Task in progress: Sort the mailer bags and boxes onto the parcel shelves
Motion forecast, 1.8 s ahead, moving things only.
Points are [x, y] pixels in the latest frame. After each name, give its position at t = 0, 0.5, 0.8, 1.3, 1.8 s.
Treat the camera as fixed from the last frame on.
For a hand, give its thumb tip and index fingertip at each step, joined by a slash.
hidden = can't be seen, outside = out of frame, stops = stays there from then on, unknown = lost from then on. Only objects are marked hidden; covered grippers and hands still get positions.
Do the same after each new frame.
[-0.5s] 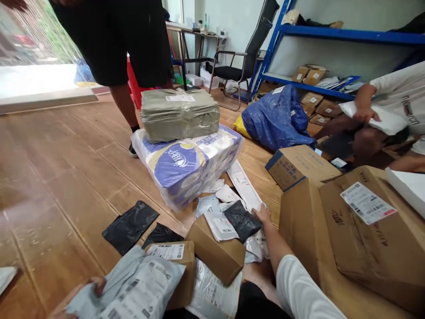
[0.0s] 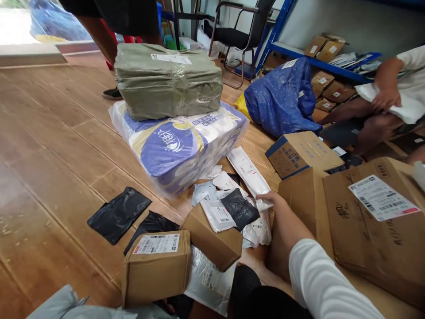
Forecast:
long flat white mailer: [250, 175] [252, 188] stops
white padded mailer: [226, 182] [221, 182] [229, 184] [221, 225] [219, 240]
large grey mailer bag: hidden hidden [130, 271] [154, 284] [161, 264]
right hand: [258, 198]/[265, 195] [219, 195]/[227, 179] [223, 196]/[233, 185] [208, 216]/[214, 207] [208, 237]/[216, 217]

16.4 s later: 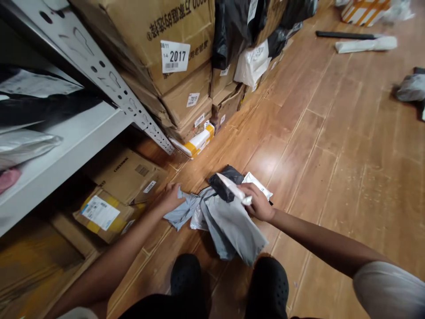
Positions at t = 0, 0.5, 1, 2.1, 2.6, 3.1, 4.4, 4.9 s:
small pale blue-grey mailer: [183, 211] [179, 181] [183, 198] [178, 197] [180, 189] [182, 198] [171, 193] [181, 200]
small translucent white packet: [234, 189] [221, 217] [214, 213] hidden [162, 206] [171, 206] [167, 218] [167, 211]
black plastic mailer: [228, 179] [228, 179] [228, 179] [221, 182] [232, 167] [223, 181] [163, 201] [179, 219]
large grey mailer bag: [238, 227] [238, 227] [238, 227] [238, 227] [238, 227] [238, 227] [238, 227] [239, 218]
left hand: [183, 199]/[183, 184] [178, 204]/[187, 197] [176, 215]/[179, 197] unknown
right hand: [240, 201]/[233, 192] [235, 229]/[223, 225] [226, 231]/[215, 230] [216, 199]/[222, 177] [240, 170]/[238, 169] [225, 179]/[229, 180] [179, 214]/[175, 205] [242, 222]/[234, 202]

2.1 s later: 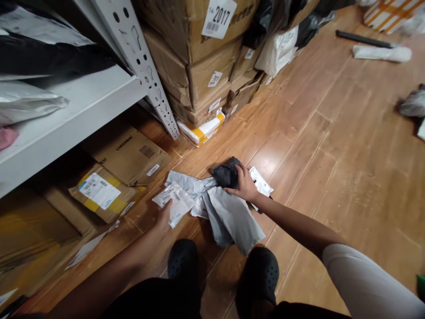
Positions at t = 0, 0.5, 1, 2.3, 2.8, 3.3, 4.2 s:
small pale blue-grey mailer: [186, 183] [189, 175] [189, 185] [180, 178] [188, 186] [185, 196] [186, 204]
small translucent white packet: hidden [171, 190] [178, 191] [176, 203] [174, 196] [163, 205] [165, 210]
black plastic mailer: [227, 173] [239, 160] [228, 172] [167, 186] [182, 206] [173, 209] [175, 213]
large grey mailer bag: [238, 219] [238, 219] [238, 219] [238, 219] [248, 208] [246, 192] [233, 163]
grey mailer bag with label: [218, 223] [218, 223] [218, 223] [218, 223] [218, 223] [218, 223] [219, 199]
right hand: [225, 188]/[233, 167] [251, 162]/[249, 161] [234, 170]/[236, 171] [188, 200]/[184, 190] [250, 213]/[242, 193] [245, 184]/[243, 178] [225, 194]/[219, 192]

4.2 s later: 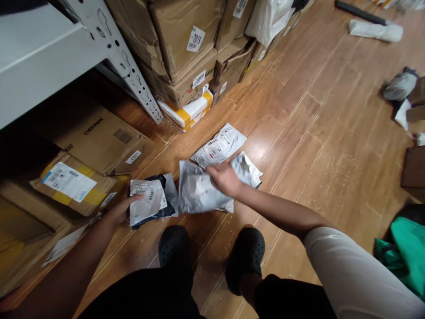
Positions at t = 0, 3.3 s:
small pale blue-grey mailer: [171, 192] [172, 176]
small translucent white packet: [147, 200] [158, 196]
black plastic mailer: [161, 202] [168, 177]
grey mailer bag with label: [206, 186] [218, 141]
left hand: [146, 197]/[144, 193] [153, 189]/[152, 174]
right hand: [211, 180]/[205, 178] [218, 200]/[212, 186]

